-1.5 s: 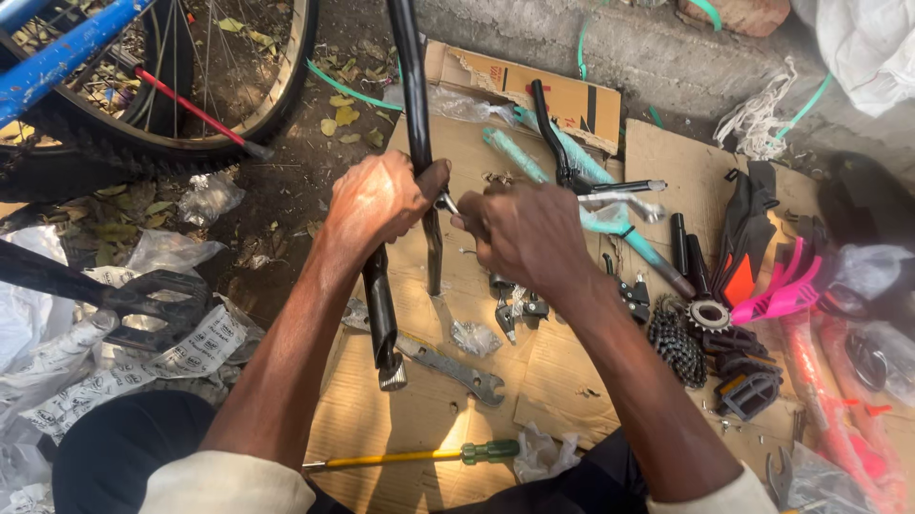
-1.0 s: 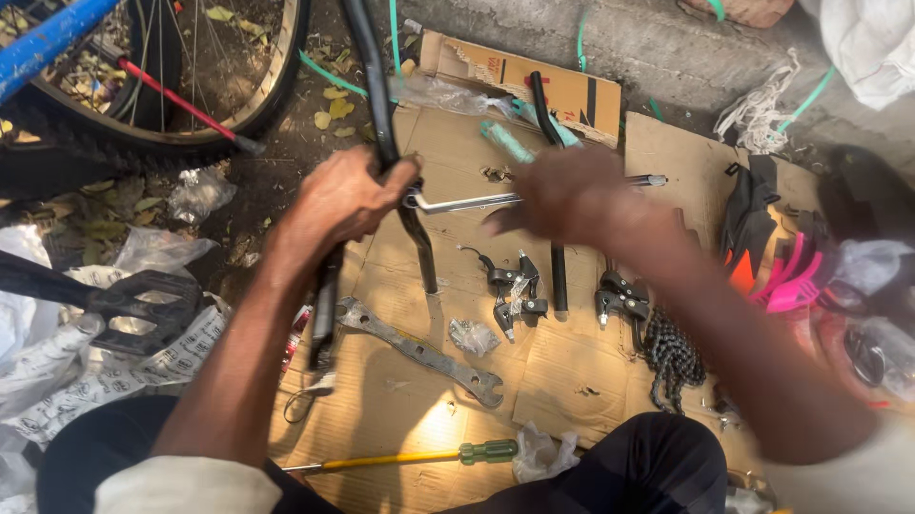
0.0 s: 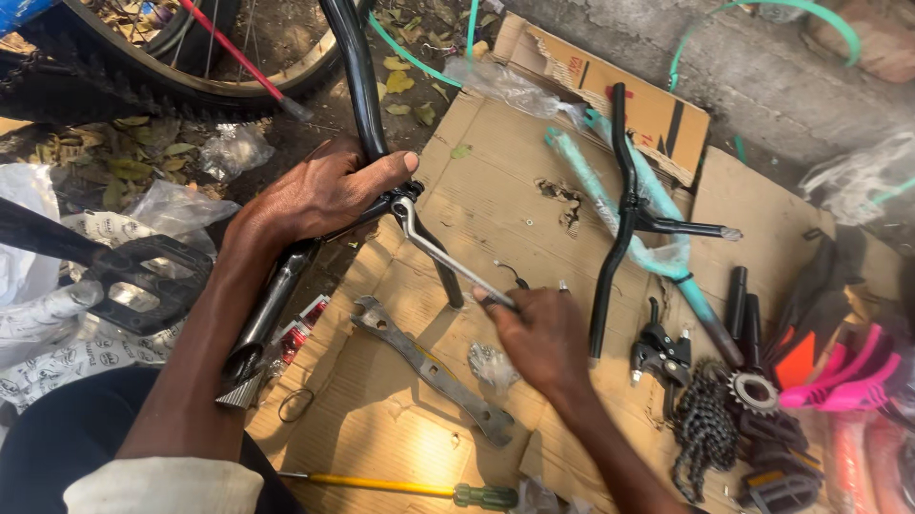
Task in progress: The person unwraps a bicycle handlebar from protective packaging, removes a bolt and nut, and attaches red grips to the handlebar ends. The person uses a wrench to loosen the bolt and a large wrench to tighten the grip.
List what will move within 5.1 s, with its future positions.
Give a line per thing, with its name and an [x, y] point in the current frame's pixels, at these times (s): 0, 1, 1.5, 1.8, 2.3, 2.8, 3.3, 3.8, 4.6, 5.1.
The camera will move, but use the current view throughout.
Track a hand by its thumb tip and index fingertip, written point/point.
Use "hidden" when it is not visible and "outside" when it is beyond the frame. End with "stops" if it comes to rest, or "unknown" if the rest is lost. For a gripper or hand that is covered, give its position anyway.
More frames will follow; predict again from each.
black handlebar with stem: [396, 197] [454, 183] [448, 203] [427, 196] [382, 277] [377, 297] [383, 301] [391, 298] [406, 302] [423, 302]
silver offset ring wrench: [460, 268] [429, 380] [513, 488] stops
left hand: [414, 161]/[374, 191] [484, 156]/[446, 190] [466, 196]/[456, 207] [407, 125]/[408, 99] [485, 50]/[464, 38] [408, 42]/[394, 40] [445, 43]/[411, 34] [436, 43]/[409, 42] [446, 42]/[424, 35] [484, 49]/[460, 51]
right hand: [490, 299]/[502, 325] [440, 380]/[448, 375] [589, 181]/[588, 187] [561, 100]/[547, 125] [438, 138]/[470, 80] [436, 287]/[460, 268] [457, 286]/[470, 277] [474, 282]/[449, 296] [485, 275]/[458, 305] [492, 284]/[483, 293]

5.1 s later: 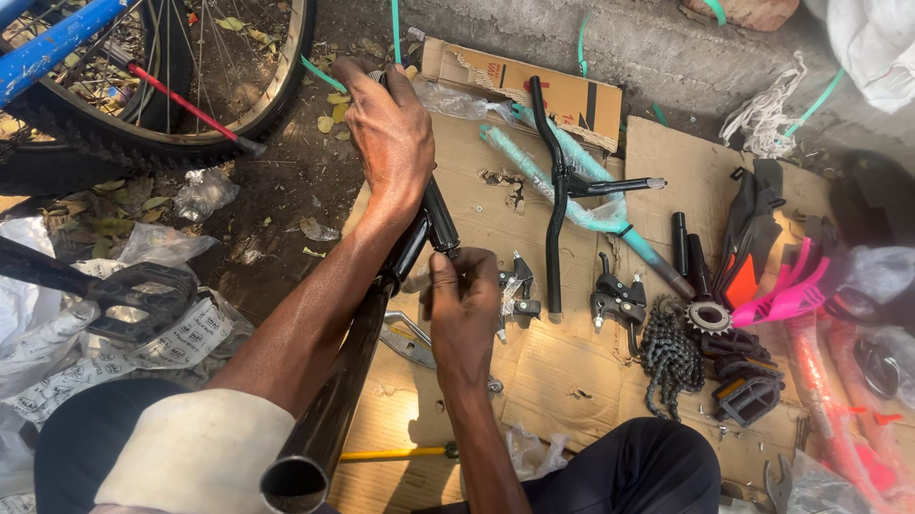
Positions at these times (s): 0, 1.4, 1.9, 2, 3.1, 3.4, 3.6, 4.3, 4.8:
black handlebar with stem: [385, 284] [378, 278] [382, 280] [385, 280] [384, 269] [429, 233] [494, 204] [338, 240] [353, 236]
left hand: [393, 63]/[376, 69] [370, 62]/[350, 66] [378, 67]/[359, 75] [392, 84]/[376, 89] [413, 77]/[404, 84] [460, 88]/[450, 95] [419, 130]/[443, 145] [393, 217]/[403, 184] [522, 139]/[483, 177]
right hand: [438, 253]/[436, 267] [436, 233]/[436, 250] [430, 252]/[432, 263] [448, 251]/[438, 264] [405, 299]/[437, 239] [391, 261]/[398, 215] [583, 111]/[599, 94] [490, 257]/[489, 242] [511, 276]/[521, 279]

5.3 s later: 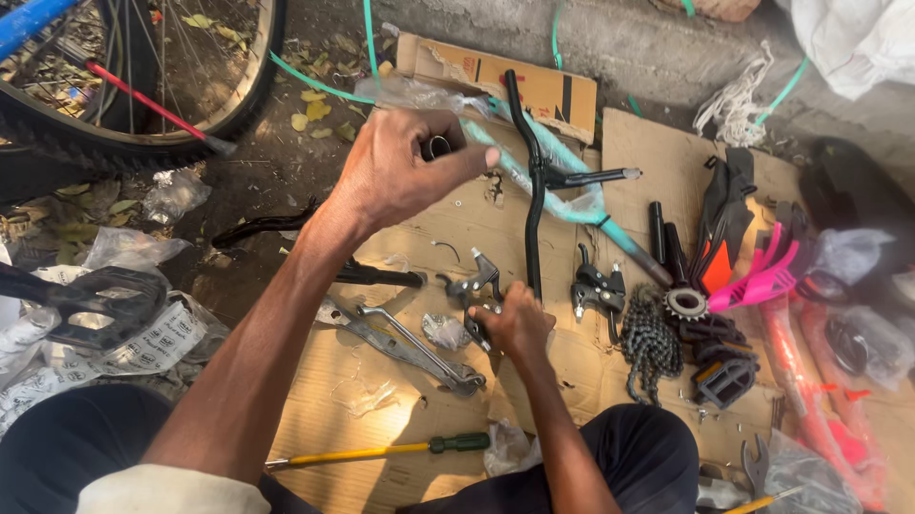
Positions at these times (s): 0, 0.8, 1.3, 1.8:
black brake lever: [473, 280] [452, 139] [437, 135] [428, 118]
black brake lever: [482, 326] [491, 226] [484, 230] [502, 219]
left hand: [489, 161]/[459, 167] [488, 200]/[419, 74] [470, 187]/[414, 110] [458, 166]/[407, 120]
right hand: [467, 302]/[505, 295] [431, 200]/[461, 185] [426, 212]/[451, 199] [422, 202]/[448, 186]

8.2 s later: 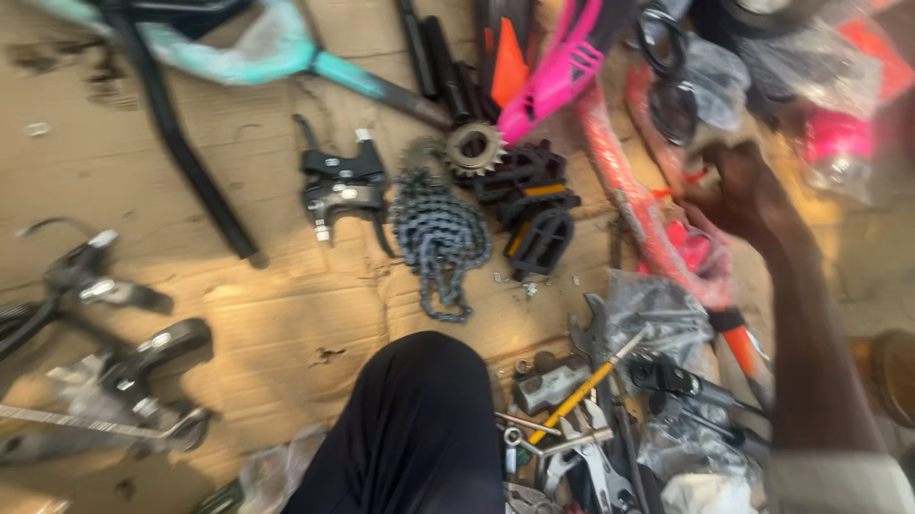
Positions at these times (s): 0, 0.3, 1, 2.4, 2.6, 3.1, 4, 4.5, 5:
red handlebar grip: [838, 131] [725, 151] [441, 199] outside outside hidden outside outside outside
red handlebar grip: [838, 148] [725, 174] [456, 234] outside outside outside outside outside outside
clear plastic grip bag: [838, 154] [724, 174] [439, 223] hidden hidden hidden hidden hidden hidden
right hand: [668, 198]/[678, 153] [678, 227]/[670, 200] [495, 201]/[500, 164] outside outside outside [75, 160]/[79, 99] [71, 192]/[36, 135] [52, 117]/outside

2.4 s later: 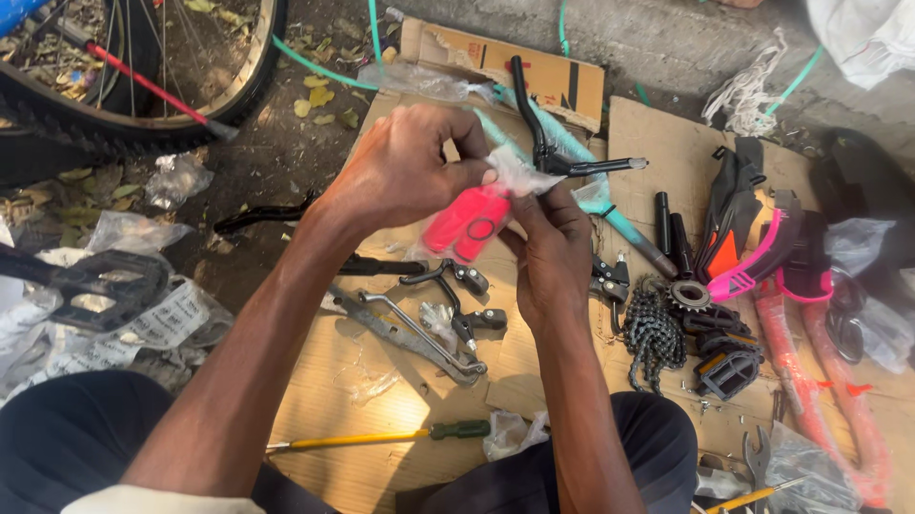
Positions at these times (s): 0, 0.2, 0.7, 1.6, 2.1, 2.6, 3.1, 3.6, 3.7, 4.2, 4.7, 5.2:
black brake lever: [457, 273] [457, 273] [457, 273] [457, 273] [457, 273] [457, 273] [457, 273] [457, 273] [457, 273] [457, 273] [459, 259] [551, 226]
red handlebar grip: [453, 218] [448, 216] [446, 214] [464, 219] [486, 240] [504, 209] [459, 298] [405, 292] stops
red handlebar grip: [482, 228] [461, 217] [464, 221] [484, 221] [504, 241] [531, 215] [523, 295] [478, 390] stops
clear plastic grip bag: [486, 207] [470, 195] [470, 191] [481, 208] [507, 225] [527, 209] [512, 273] [521, 283] [539, 270] [595, 335] stops
left hand: [489, 173]/[478, 163] [493, 170]/[469, 162] [492, 165]/[477, 151] [481, 168]/[479, 159] [475, 162]/[467, 159] [479, 160]/[469, 152] [462, 150]/[485, 140] [477, 146]/[477, 144] [488, 144]/[473, 145] [488, 125]/[436, 147] [475, 136]/[439, 154] [423, 150]/[405, 168]
right hand: [523, 190]/[526, 177] [520, 179]/[530, 182] [491, 170]/[490, 159] [496, 212]/[500, 188] [523, 225]/[511, 198] [542, 195]/[522, 171] [523, 238]/[523, 233] [529, 254]/[528, 229] [558, 249]/[557, 229] [513, 324]/[509, 296] [470, 276]/[479, 253] [577, 185]/[554, 167]

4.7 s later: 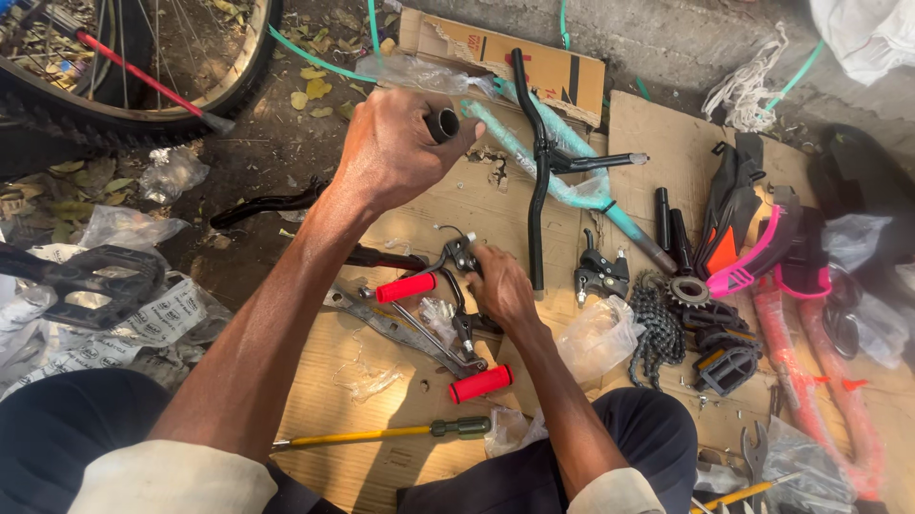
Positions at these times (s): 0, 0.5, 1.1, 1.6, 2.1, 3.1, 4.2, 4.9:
large flat grey wrench: [402, 331] [402, 331] [402, 331] [402, 331] [402, 331] [402, 331] [488, 311] [662, 133]
black brake lever: [459, 254] [550, 216] [435, 55] [426, 48] [511, 136] [456, 193] [465, 177] [526, 138]
left hand: [477, 130]/[440, 148] [424, 144]/[405, 162] [434, 151]/[418, 163] [433, 152]/[420, 159] [447, 163]/[440, 129] [470, 135]/[459, 108] [463, 124]/[453, 126] [473, 169]/[446, 134]
right hand: [469, 271]/[478, 248] [581, 181]/[556, 162] outside/[432, 56] outside/[435, 64] [586, 91]/[541, 99] [452, 329]/[445, 321] [483, 362]/[485, 360] [571, 147]/[579, 142]

